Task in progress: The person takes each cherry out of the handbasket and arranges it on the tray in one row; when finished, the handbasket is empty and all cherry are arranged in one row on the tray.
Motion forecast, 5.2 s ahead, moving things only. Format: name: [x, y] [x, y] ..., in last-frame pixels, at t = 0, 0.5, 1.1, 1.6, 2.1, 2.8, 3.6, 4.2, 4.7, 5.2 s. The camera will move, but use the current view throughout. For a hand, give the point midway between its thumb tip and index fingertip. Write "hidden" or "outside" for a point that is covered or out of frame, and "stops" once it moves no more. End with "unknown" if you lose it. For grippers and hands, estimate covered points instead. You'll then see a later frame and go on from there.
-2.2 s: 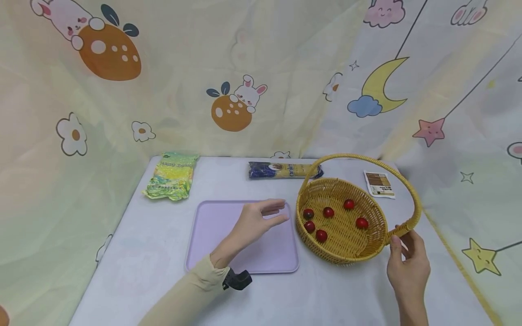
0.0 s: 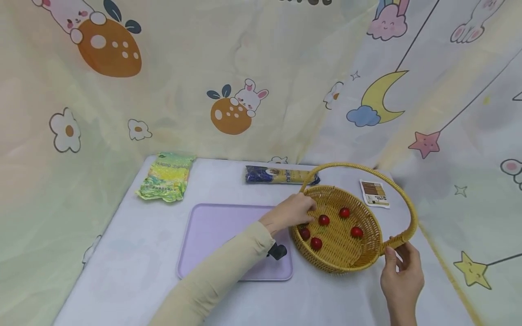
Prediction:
red cherry: hidden hidden hidden hidden [321, 214] [280, 204] [219, 217] [203, 228] [197, 234] [196, 235]
left hand: [318, 218] [316, 222] [313, 219] [325, 222] [328, 215] [288, 206] [224, 217] [207, 229] [200, 236] [198, 238]

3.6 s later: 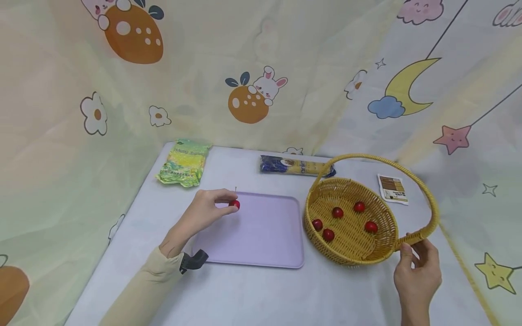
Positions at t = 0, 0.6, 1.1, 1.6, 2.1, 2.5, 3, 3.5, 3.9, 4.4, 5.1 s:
red cherry: [234, 205] [218, 215] [212, 220] stops
left hand: [239, 205] [222, 216] [215, 222] [213, 224] [234, 213] [270, 207] [315, 204] [340, 205] [350, 207] stops

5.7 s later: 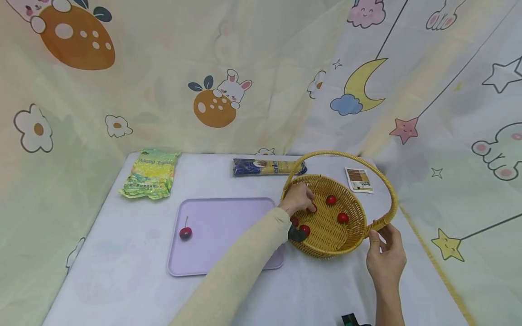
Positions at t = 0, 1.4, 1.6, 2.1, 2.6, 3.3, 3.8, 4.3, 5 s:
red cherry: [312, 208] [315, 203] [308, 202] [268, 203] [232, 210] [206, 226] [203, 229] [200, 228] [199, 229]
left hand: [318, 204] [320, 199] [313, 198] [273, 199] [237, 207] [210, 224] [207, 227] [205, 225] [260, 209]

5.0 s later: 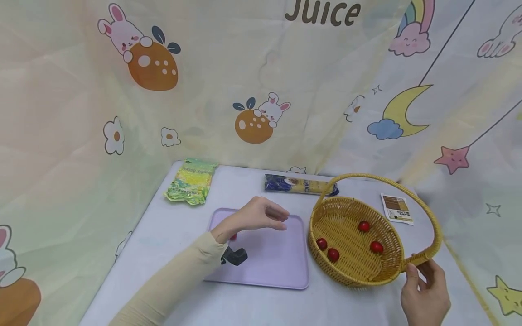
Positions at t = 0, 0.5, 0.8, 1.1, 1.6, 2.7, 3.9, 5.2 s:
red cherry: [321, 244] [321, 244] [321, 244] [321, 244] [321, 244] hidden [277, 222] [243, 240]
left hand: [290, 224] [327, 234] [333, 237] [336, 242] [334, 246] [334, 251] [284, 223] [249, 242]

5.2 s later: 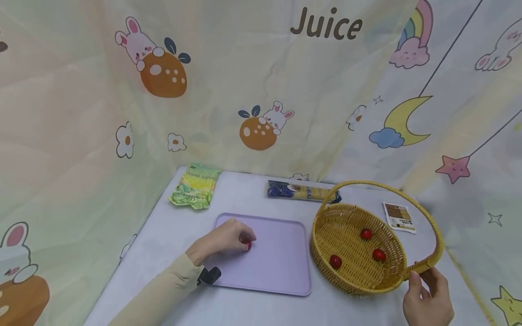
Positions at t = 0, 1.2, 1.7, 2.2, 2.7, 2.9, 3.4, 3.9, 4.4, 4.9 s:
red cherry: [335, 262] [335, 262] [335, 262] [335, 262] [334, 260] [335, 260] [341, 257] [328, 235] [290, 231] [265, 241]
left hand: [253, 246] [321, 238] [351, 246] [352, 254] [346, 261] [345, 264] [351, 260] [336, 236] [296, 234] [270, 243]

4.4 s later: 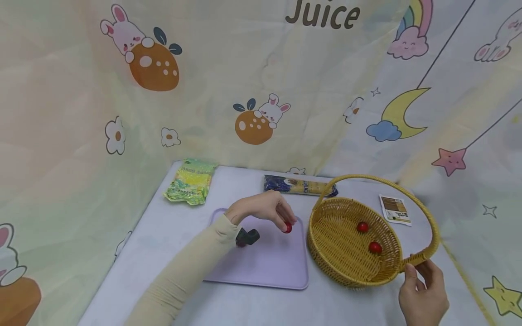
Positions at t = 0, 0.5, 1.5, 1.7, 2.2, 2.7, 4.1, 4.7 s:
red cherry: [287, 226] [262, 237] [256, 241] stops
left hand: [293, 229] [267, 238] [261, 244] [262, 243] [286, 229] [329, 220] [374, 218] [371, 227]

